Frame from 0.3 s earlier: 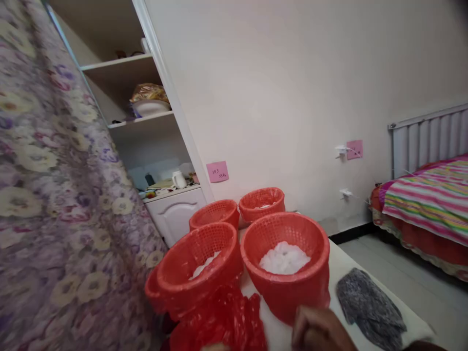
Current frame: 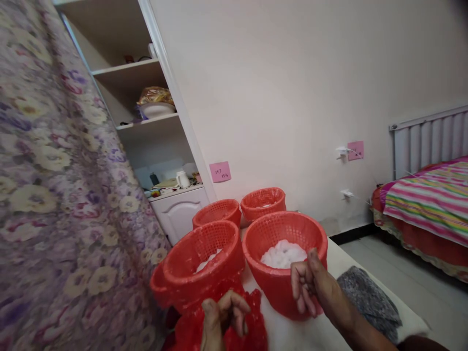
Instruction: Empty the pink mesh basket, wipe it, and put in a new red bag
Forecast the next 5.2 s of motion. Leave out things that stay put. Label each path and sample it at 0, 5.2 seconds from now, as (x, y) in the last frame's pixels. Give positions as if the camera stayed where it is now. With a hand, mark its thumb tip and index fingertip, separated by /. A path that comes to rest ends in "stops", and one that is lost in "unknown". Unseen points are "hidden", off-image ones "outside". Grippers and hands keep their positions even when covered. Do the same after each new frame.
right hand: (306, 250)/(293, 298) (316, 214)/(315, 218)

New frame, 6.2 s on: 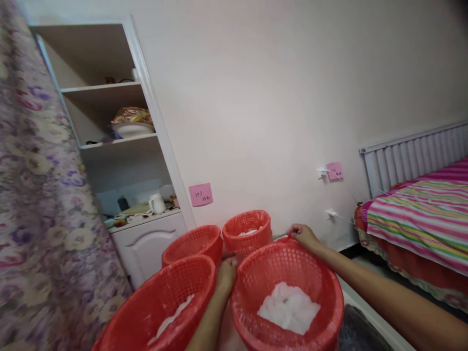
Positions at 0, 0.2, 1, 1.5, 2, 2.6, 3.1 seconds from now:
red plastic bag with white tissues: (287, 297) (288, 299) (285, 297) (290, 327) (289, 303) (290, 301) (287, 290)
left hand: (242, 256)/(240, 261) (234, 255)/(238, 261) (230, 254)/(233, 257) unknown
right hand: (285, 230)/(287, 233) (290, 232)/(291, 234) (297, 244)/(292, 236) (361, 285)/(368, 291) (352, 241)/(350, 234) (319, 225)/(323, 229) (322, 256)/(327, 257)

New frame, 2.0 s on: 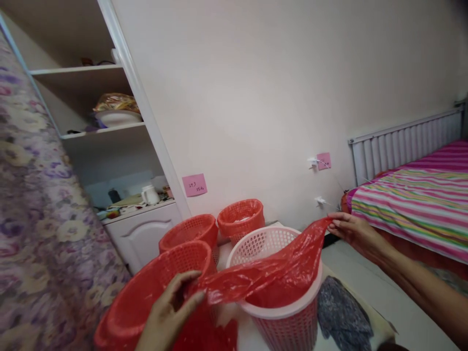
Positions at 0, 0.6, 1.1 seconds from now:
red plastic bag with white tissues: (276, 275) (276, 273) (275, 266)
left hand: (203, 291)/(199, 275) (238, 255)/(237, 250) (252, 251)/(251, 252)
right hand: (332, 222)/(331, 216) (304, 209)/(308, 212) (306, 236)/(310, 236)

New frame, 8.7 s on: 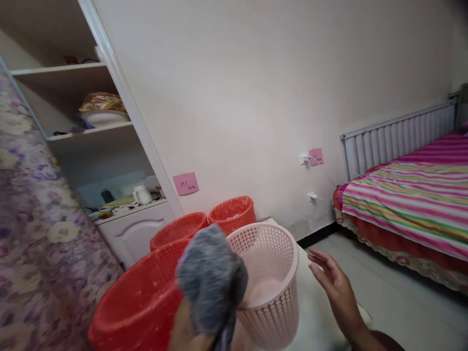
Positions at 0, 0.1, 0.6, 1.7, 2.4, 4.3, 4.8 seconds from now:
pink mesh basket: (265, 283) (265, 283) (257, 268) (258, 273) (260, 265) hidden hidden
gray cloth: (212, 278) (264, 256) (269, 231) (265, 236) (241, 300) hidden hidden
left hand: (239, 295)/(231, 265) (259, 282)/(260, 252) (265, 237)/(270, 235) (261, 241)/(261, 228) (245, 283)/(251, 291) (269, 342)/(268, 330) unknown
right hand: (314, 266)/(312, 253) (306, 267)/(304, 254) (290, 282)/(288, 273) (295, 282)/(292, 266) (298, 279)/(297, 273) unknown

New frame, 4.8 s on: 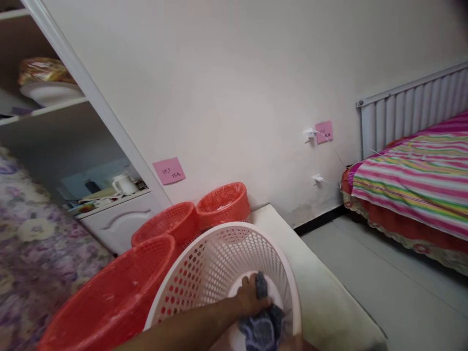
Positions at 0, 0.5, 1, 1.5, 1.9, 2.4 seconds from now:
gray cloth: hidden (255, 335) (227, 287) (320, 282) (322, 315) (328, 330)

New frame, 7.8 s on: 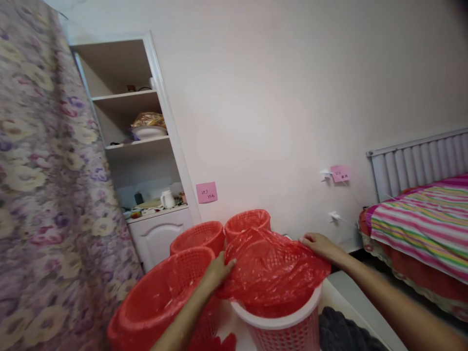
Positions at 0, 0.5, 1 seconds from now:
red plastic bag: (272, 273) (270, 277) (281, 302)
right hand: (299, 239)/(305, 248) (294, 255)/(294, 243) (316, 257)/(310, 261)

